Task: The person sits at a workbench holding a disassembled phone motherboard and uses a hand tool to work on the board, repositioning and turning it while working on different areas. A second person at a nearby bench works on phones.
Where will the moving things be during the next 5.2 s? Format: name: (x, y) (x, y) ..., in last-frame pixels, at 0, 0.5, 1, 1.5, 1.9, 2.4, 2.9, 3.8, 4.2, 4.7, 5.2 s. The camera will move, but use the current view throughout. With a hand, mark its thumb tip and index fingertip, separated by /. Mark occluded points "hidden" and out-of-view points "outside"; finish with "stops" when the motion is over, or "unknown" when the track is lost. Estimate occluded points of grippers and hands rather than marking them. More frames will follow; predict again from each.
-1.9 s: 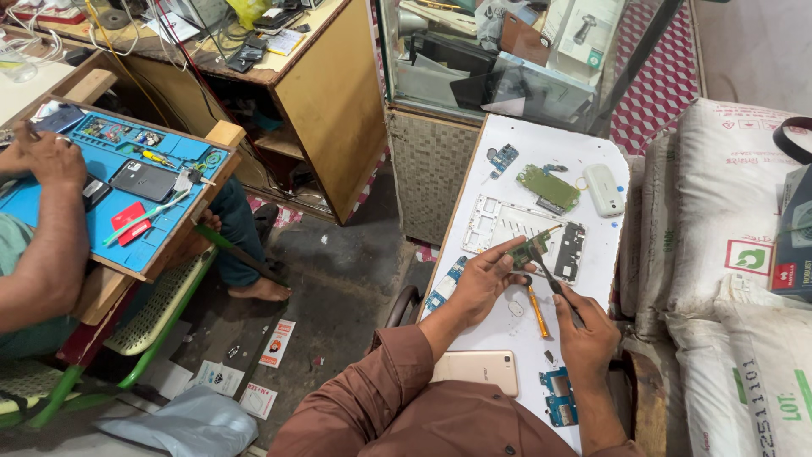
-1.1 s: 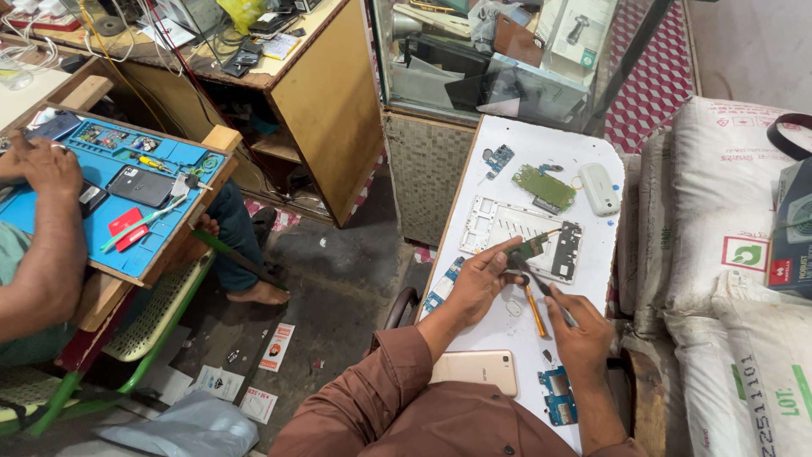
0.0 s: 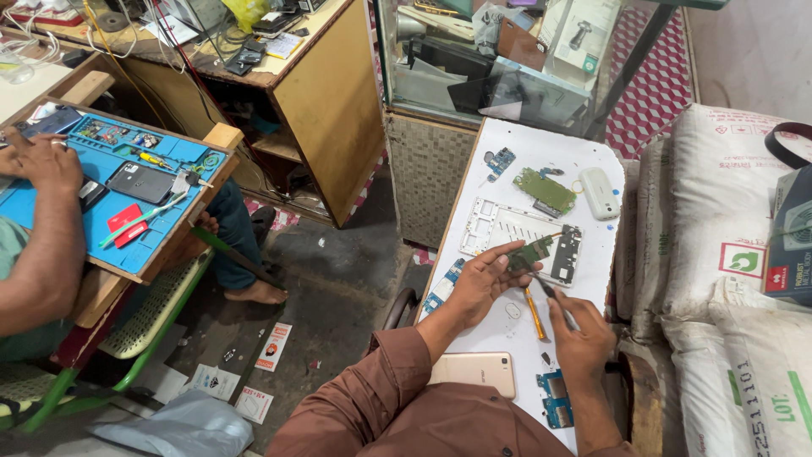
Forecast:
dark green phone motherboard: (529, 255) (523, 260) (509, 261) (523, 272) (530, 268) (535, 266) (535, 261) (540, 256) (540, 257) (545, 256) (548, 256)
dark metal tweezers: (551, 294) (533, 299) (536, 305) (553, 310) (546, 311) (568, 304) (565, 302) (565, 295) (558, 299) (572, 293) (564, 296)
left hand: (505, 255)/(523, 245) (498, 262)/(517, 252) (489, 263)/(507, 251) (503, 266)/(525, 259) (509, 266)/(530, 259) (515, 261)/(536, 257) (513, 258)/(534, 254) (519, 256)/(538, 248) (521, 255)/(539, 247) (525, 254)/(543, 249) (528, 255)/(546, 249)
right hand: (551, 302)/(557, 291) (537, 312)/(540, 298) (534, 309)/(540, 296) (550, 318)/(555, 305) (548, 320)/(551, 305) (568, 310)/(573, 298) (565, 310)/(568, 302) (566, 305)/(571, 294) (557, 310)/(560, 298) (572, 303)/(577, 292) (566, 308)/(567, 294)

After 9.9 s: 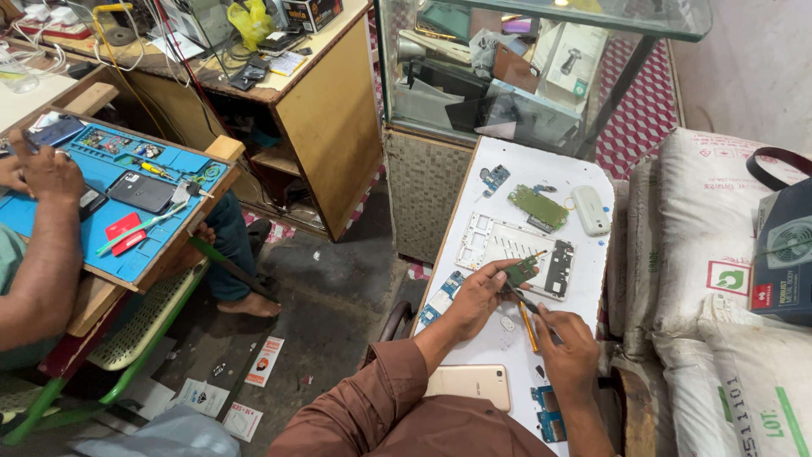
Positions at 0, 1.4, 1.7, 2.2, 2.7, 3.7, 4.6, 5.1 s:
dark metal tweezers: (534, 310) (549, 304) (536, 307) (542, 306) (545, 307) (539, 308) (540, 307) (551, 306)
right hand: (537, 320)/(541, 307) (548, 313)/(553, 301) (540, 319)/(544, 308) (543, 317)/(547, 310) (545, 318)/(552, 308) (539, 320)/(542, 309) (542, 318)/(545, 309) (552, 315)/(558, 304)

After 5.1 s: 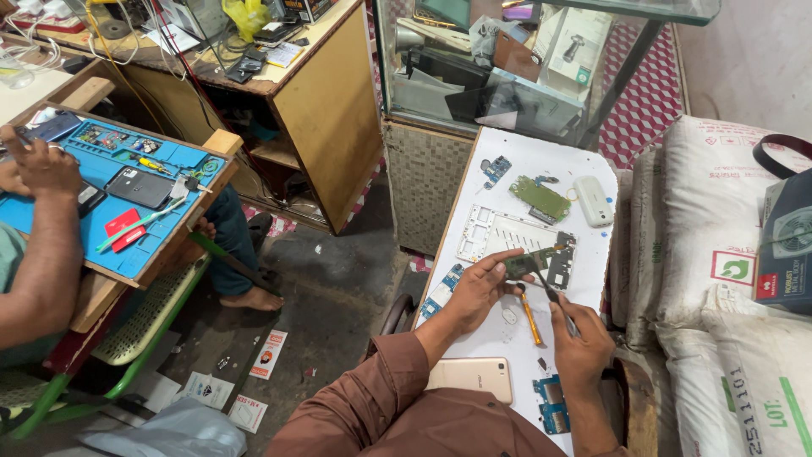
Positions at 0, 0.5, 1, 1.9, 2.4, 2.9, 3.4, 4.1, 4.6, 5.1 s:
dark metal tweezers: (553, 297) (541, 296) (542, 299) (537, 298) stops
right hand: (554, 306)/(560, 295) (545, 308)/(549, 299) (543, 308)/(546, 298) stops

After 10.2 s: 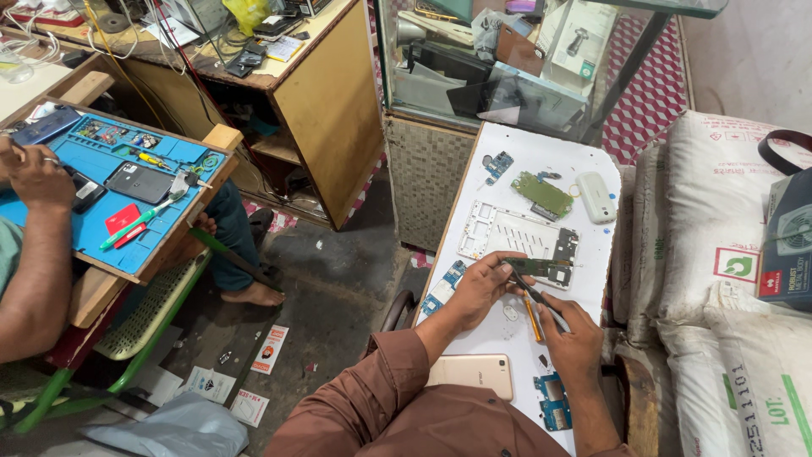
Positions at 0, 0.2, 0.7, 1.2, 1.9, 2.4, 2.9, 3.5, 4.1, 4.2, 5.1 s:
dark metal tweezers: (537, 297) (537, 296) (537, 297) (535, 296) (535, 297) (536, 297) (537, 297) (536, 297) (540, 292) (554, 297) (553, 297)

